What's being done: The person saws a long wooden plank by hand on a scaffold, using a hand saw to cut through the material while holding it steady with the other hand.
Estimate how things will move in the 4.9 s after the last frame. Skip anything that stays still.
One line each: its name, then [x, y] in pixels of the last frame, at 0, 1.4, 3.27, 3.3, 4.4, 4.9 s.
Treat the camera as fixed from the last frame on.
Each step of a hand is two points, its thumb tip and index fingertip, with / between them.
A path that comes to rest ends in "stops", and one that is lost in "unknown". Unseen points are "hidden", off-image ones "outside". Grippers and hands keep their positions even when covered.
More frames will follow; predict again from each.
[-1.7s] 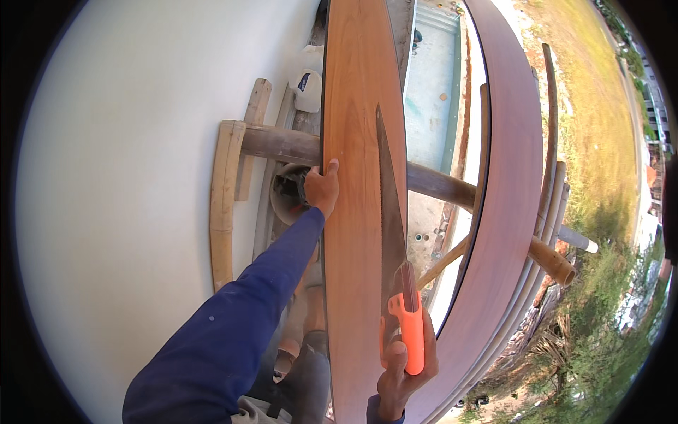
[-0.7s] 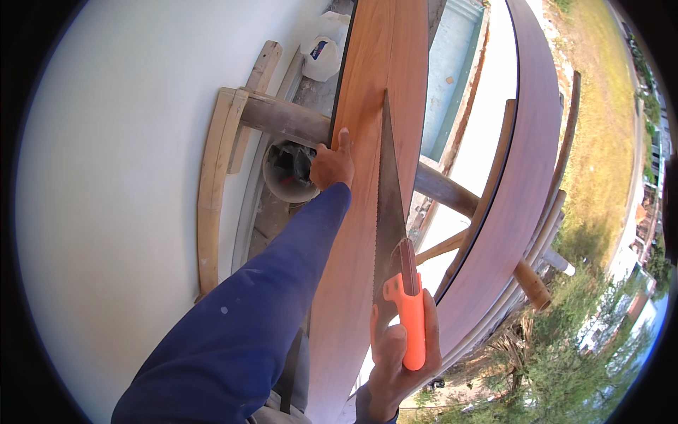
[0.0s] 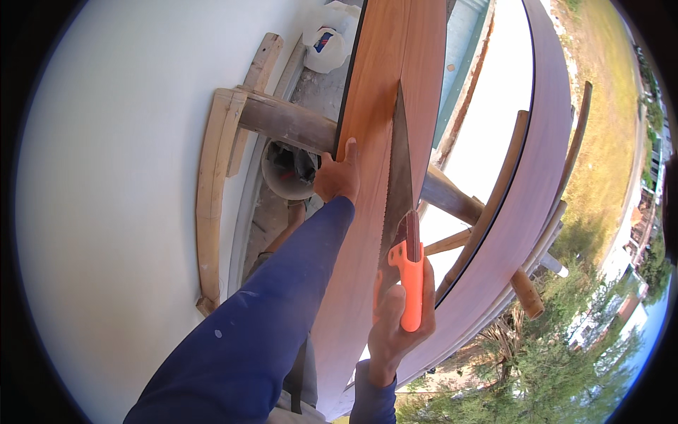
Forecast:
hand saw with orange handle: [399, 212] [396, 190] [397, 155] [400, 168] [396, 151] [385, 274]
left hand: [354, 139]/[329, 158] [356, 137]/[330, 156] [373, 82]/[342, 93] [374, 81]/[342, 91] [381, 67]/[351, 80] [375, 65]/[348, 77]
right hand: [397, 286]/[422, 253] [391, 234]/[411, 213] [400, 207]/[423, 185] [400, 216]/[425, 194] [397, 185]/[420, 164] [380, 354]/[403, 329]

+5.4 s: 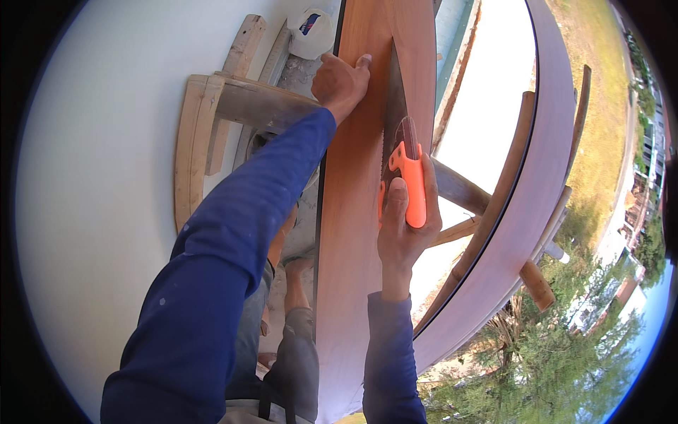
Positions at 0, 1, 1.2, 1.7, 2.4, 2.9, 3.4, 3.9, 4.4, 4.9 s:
hand saw with orange handle: [398, 132] [394, 126] [397, 119] [397, 168] [395, 156] [399, 159] [398, 173] [398, 219] [399, 190] [402, 151]
left hand: [368, 59]/[330, 69] [364, 57]/[329, 66] [368, 73]/[330, 77] [367, 68]/[330, 74] [369, 65]/[331, 70] [361, 66]/[324, 72] [368, 62]/[332, 66] [369, 52]/[334, 58] [376, 43]/[338, 49] [352, 179]/[322, 166]
right hand: [403, 181]/[423, 153] [398, 161]/[417, 137] [404, 145]/[417, 126] [404, 224]/[428, 196] [394, 206]/[415, 180] [407, 211]/[431, 179] [400, 226]/[420, 199] [401, 296]/[424, 263] [403, 257]/[424, 227] [398, 194]/[421, 168]

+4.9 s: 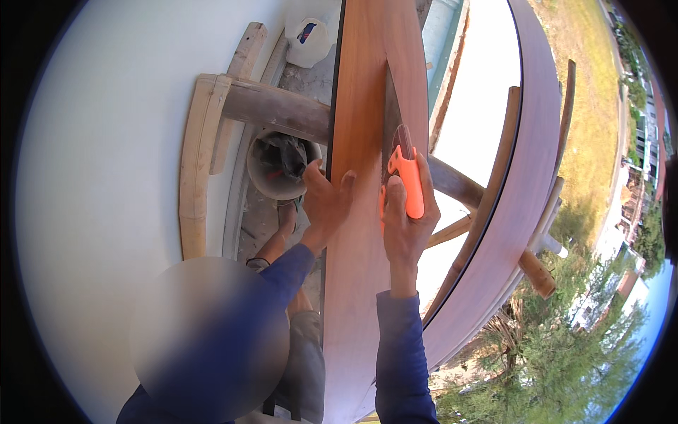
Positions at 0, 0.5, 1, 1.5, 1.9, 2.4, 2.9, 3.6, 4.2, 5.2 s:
hand saw with orange handle: [396, 140] [393, 199] [417, 329] outside outside outside outside hidden hidden outside
long brown wooden plank: [369, 196] [362, 191] [334, 235] [345, 261] [351, 301] [359, 326] [381, 328] [400, 336] [376, 330] [418, 270]
left hand: [350, 174]/[321, 163] [342, 141]/[325, 143] [325, 123]/[305, 111] [378, 203]/[364, 178] [382, 279]/[373, 254] [378, 315]/[370, 293] [397, 312]/[385, 289] [437, 277]/[418, 249] [415, 255]/[396, 229] [388, 225]/[376, 219]
right hand: [395, 179]/[415, 155] [396, 279]/[428, 240] [335, 392]/[400, 348] outside outside outside outside outside unknown

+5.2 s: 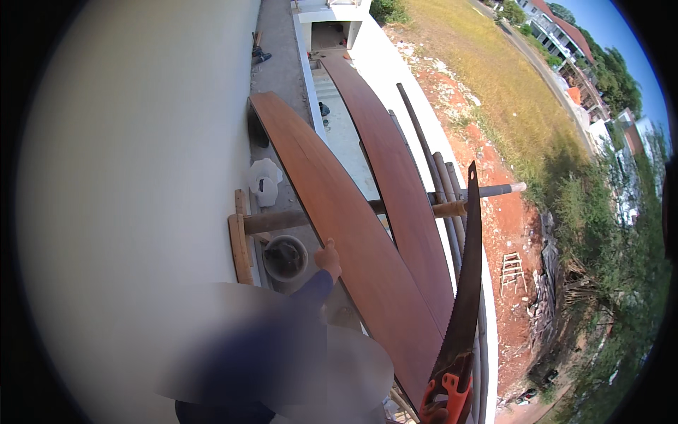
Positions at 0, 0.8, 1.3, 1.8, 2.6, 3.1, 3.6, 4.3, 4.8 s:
hand saw with orange handle: [460, 323] [409, 295] [392, 259] [354, 203] [330, 172] [328, 174] [319, 159] [315, 161] [324, 170]
long brown wooden plank: [366, 254] [370, 276] [354, 258] [345, 239] [332, 211] stops
left hand: [329, 238]/[329, 244] [337, 257]/[337, 265] [323, 237]/[319, 246] [325, 228]/[316, 243] [303, 172]/[291, 183] stops
right hand: [441, 393]/[466, 373] [427, 344]/[436, 329] [410, 311]/[421, 298] [372, 227]/[381, 220] [342, 188]/[350, 179] [336, 184]/[348, 179] [329, 164]/[339, 160] [325, 166]/[328, 160] [336, 181]/[341, 171]

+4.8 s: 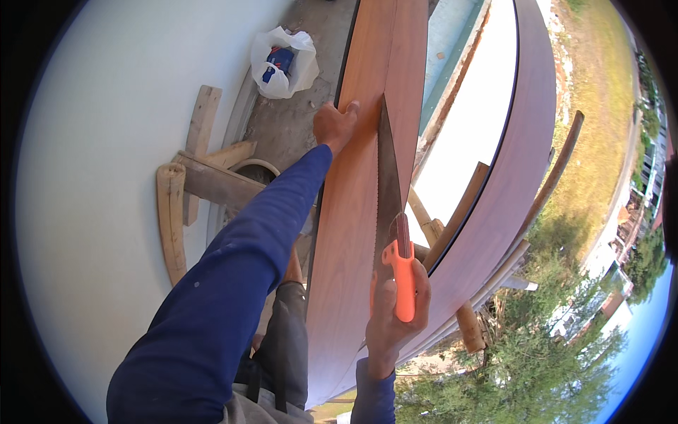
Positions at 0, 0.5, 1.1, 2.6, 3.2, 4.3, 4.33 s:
hand saw with orange handle: [391, 214] [385, 180] [383, 220] [383, 181] [377, 204] [375, 283] [376, 283]
long brown wooden plank: [358, 217] [354, 217] [352, 223] [349, 224] stops
left hand: [356, 104]/[329, 106] [355, 97]/[331, 103] [360, 96]/[337, 103] [353, 138]/[327, 139] [356, 125]/[328, 126] [350, 138]/[324, 142] [350, 138]/[324, 142]
right hand: [390, 285]/[414, 263] [383, 228]/[404, 209] [381, 281]/[400, 261] [381, 218]/[398, 200] [372, 250]/[391, 233] [369, 356]/[391, 331] [371, 356]/[392, 330]

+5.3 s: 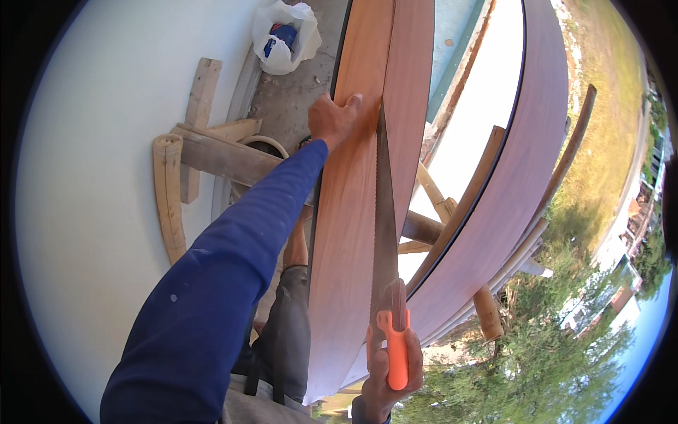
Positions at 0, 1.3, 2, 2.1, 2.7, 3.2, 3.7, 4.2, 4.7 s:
hand saw with orange handle: [387, 265] [382, 253] [387, 237] [383, 278] [384, 195] [382, 233] [381, 223] [376, 266] [372, 249]
long brown wooden plank: [360, 201] [358, 204] [357, 206] [357, 207] [357, 207] [356, 208] [359, 211] [358, 215] [355, 218]
left hand: [360, 96]/[333, 104] [356, 123]/[330, 125] [360, 97]/[334, 99] [361, 94]/[333, 96] [362, 95]/[328, 96] [356, 127]/[327, 129] [359, 125]/[330, 126] [359, 121]/[331, 125] [358, 119]/[328, 122]
right hand: [382, 343]/[405, 319] [377, 325]/[400, 302] [384, 301]/[408, 278] [379, 353]/[405, 329] [382, 246]/[402, 221] [385, 291]/[405, 267] [378, 274]/[398, 252] [371, 322]/[394, 299] [371, 298]/[385, 276]

